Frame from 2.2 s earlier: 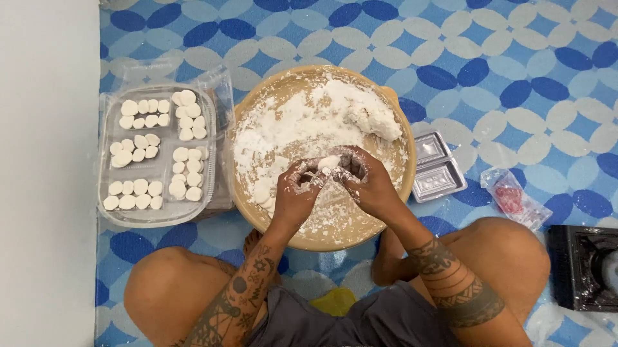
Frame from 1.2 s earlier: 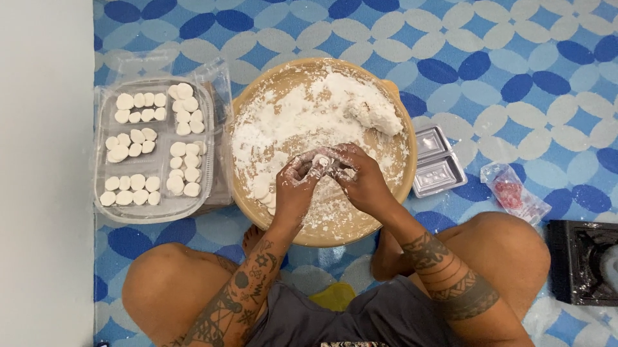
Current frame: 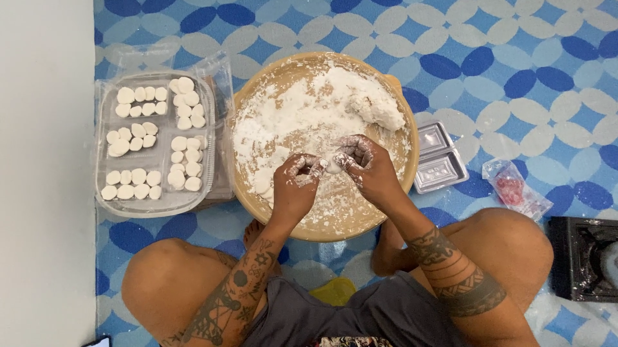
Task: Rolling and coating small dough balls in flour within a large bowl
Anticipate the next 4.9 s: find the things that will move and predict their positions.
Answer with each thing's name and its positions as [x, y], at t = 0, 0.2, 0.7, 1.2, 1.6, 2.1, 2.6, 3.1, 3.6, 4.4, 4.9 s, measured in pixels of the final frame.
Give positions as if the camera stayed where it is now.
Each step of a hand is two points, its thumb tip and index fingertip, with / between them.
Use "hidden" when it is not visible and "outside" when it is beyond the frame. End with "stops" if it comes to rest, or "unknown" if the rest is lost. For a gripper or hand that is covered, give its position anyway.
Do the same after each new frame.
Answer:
left hand: [322, 165]/[321, 166] [317, 159]/[319, 162] [327, 167]/[325, 162] [325, 171]/[326, 167] [325, 169]/[325, 167] [331, 169]/[325, 154] [325, 160]/[320, 154] [321, 166]/[319, 166] [324, 169]/[325, 170] [331, 173]/[325, 167] [322, 168]/[319, 158]
right hand: [340, 155]/[340, 143] [333, 161]/[332, 148] [339, 159]/[339, 139] [334, 159]/[331, 153] [342, 156]/[338, 155] [337, 159]/[337, 144] [341, 161]/[341, 156] [342, 160]/[339, 158] [345, 165]/[343, 167] [343, 159]/[341, 158] [344, 151]/[335, 156]

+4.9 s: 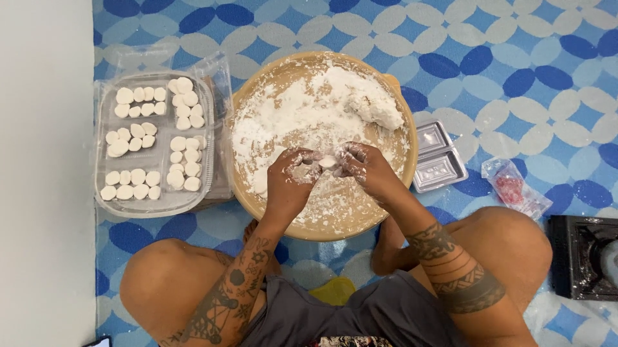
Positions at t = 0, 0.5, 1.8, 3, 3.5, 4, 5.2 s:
oblong piece of white dough: hidden hidden hidden [341, 168] [344, 151] [340, 144] [345, 158]
left hand: [320, 168]/[317, 158] [319, 174]/[318, 175] [257, 186]/[257, 170] [315, 196]/[307, 159] [323, 168]/[326, 154] [312, 160]/[318, 140] [323, 162]/[330, 156]
right hand: [342, 150]/[333, 155] [335, 157]/[333, 150] [357, 172]/[354, 163] [344, 175]/[338, 161] [335, 153]/[330, 144] [329, 145]/[327, 134] [337, 166]/[340, 149]

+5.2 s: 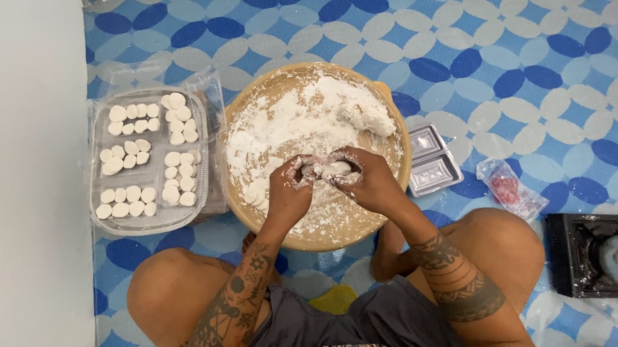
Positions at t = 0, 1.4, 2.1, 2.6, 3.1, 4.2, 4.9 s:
small white dough ball: hidden [305, 164] [334, 169] [329, 163] [328, 170] [323, 168] [322, 166]
oblong piece of white dough: [336, 169] [357, 175] [356, 181] [355, 186] stops
left hand: [315, 173]/[322, 167] [305, 178]/[305, 159] [324, 175]/[324, 168] [324, 174]/[322, 165] [319, 178]/[319, 171] [314, 176]/[313, 166] [318, 179]/[315, 164]
right hand: [329, 177]/[331, 160] [359, 183]/[356, 168] [333, 168]/[332, 158] [339, 157]/[336, 151] [331, 164]/[327, 164] [332, 164]/[326, 166] [325, 166]/[323, 163]

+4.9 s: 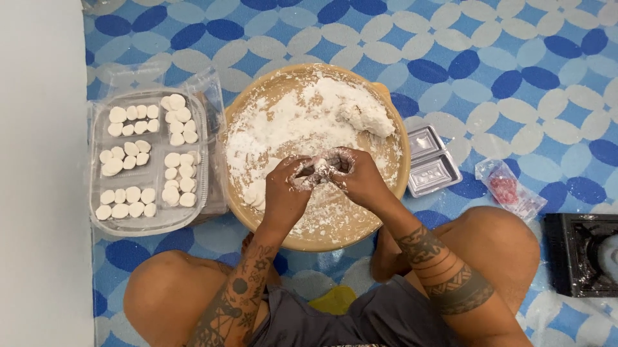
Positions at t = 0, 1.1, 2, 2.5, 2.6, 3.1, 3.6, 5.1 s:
left hand: [317, 179]/[315, 164] [319, 174]/[311, 153] [316, 183]/[314, 179] [320, 178]/[316, 173] [323, 180]/[314, 170] [323, 175]/[314, 160] [315, 175]/[314, 167] [319, 181]/[315, 169]
right hand: [324, 166]/[322, 163] [326, 153]/[324, 145] [322, 176]/[323, 169] [330, 165]/[330, 160] [331, 161]/[332, 154] [328, 168]/[327, 153] [328, 171]/[332, 171] [332, 157]/[331, 148]

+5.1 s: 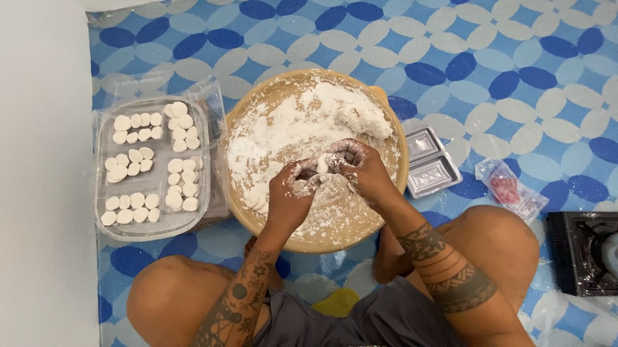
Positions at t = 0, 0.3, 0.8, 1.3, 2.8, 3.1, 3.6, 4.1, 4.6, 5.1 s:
left hand: [317, 182]/[313, 170] [318, 177]/[306, 156] [307, 185]/[309, 171] [319, 178]/[315, 165] [321, 174]/[314, 165] [320, 168]/[312, 159] [317, 175]/[314, 170] [319, 166]/[312, 157] [316, 171]/[309, 165] [325, 178]/[308, 164]
right hand: [329, 158]/[328, 150] [322, 166]/[320, 153] [319, 171]/[323, 148] [333, 163]/[334, 148] [328, 158]/[327, 156] [328, 153]/[329, 149] [323, 160]/[323, 160] [320, 153]/[320, 153] [325, 154]/[321, 150] [319, 166]/[315, 164]

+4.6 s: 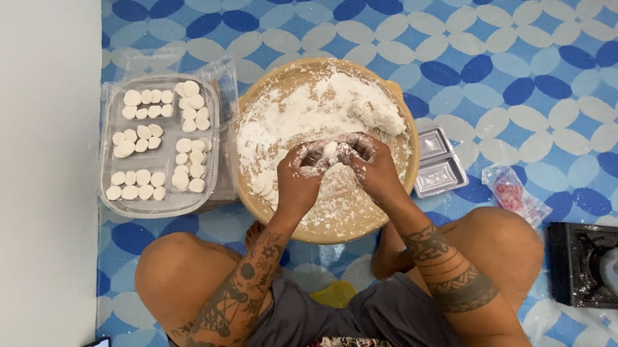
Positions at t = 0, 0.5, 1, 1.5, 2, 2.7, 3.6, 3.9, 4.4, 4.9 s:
left hand: [330, 162]/[323, 155] [338, 169]/[322, 153] [327, 162]/[320, 161] [333, 162]/[327, 151] [333, 162]/[327, 151] [324, 148]/[320, 144] [337, 151]/[331, 143] [333, 151]/[329, 145] [336, 169]/[330, 150] [328, 170]/[324, 161]
right hand: [341, 144]/[337, 140] [334, 156]/[330, 154] [339, 151]/[331, 153] [335, 155]/[334, 149] [347, 149]/[342, 150] [339, 155]/[331, 146] [338, 150]/[333, 145] [339, 143]/[331, 147] [344, 148]/[341, 149] [342, 155]/[346, 125]

